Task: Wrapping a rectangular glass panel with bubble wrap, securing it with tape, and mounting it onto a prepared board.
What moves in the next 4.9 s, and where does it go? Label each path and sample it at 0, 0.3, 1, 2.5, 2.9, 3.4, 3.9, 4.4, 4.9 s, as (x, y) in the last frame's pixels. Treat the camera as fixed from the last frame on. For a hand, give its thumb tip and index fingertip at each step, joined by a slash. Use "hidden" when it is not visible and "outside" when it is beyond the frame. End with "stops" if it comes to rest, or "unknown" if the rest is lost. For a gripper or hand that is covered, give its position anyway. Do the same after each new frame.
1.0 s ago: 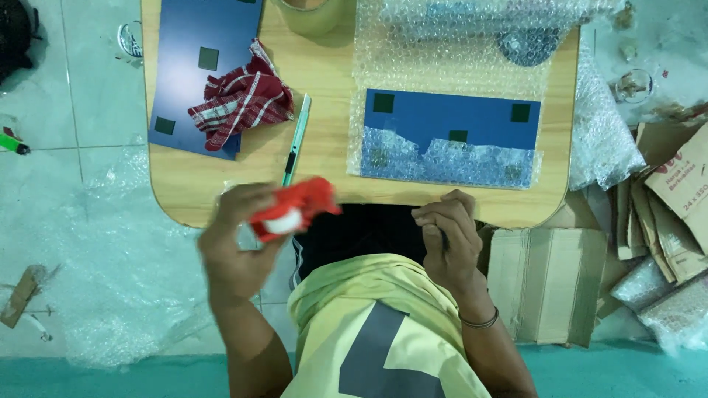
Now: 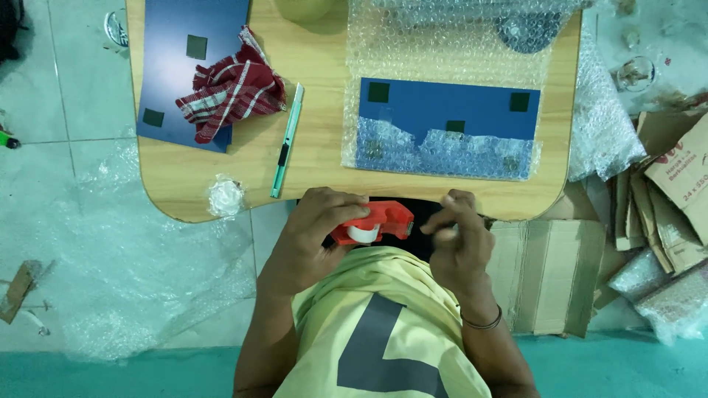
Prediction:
red tape dispenser: (372, 222) (369, 222) (364, 226) (350, 231) (353, 231) (361, 233) (365, 238) (375, 244) (381, 246)
left hand: (368, 232)/(368, 212) (366, 229)/(369, 212) (353, 229)/(360, 218) (343, 247)/(339, 215) (346, 248)/(341, 213) (354, 252)/(349, 216) (358, 254)/(354, 222) (367, 263)/(365, 231) (376, 265)/(372, 234)
right hand: (448, 235)/(441, 196) (380, 238)/(394, 206) (386, 239)/(395, 241) (392, 255)/(394, 254) (394, 252)/(398, 252) (397, 257)/(406, 253) (403, 260)/(411, 255) (419, 267)/(424, 257) (427, 267)/(430, 261)

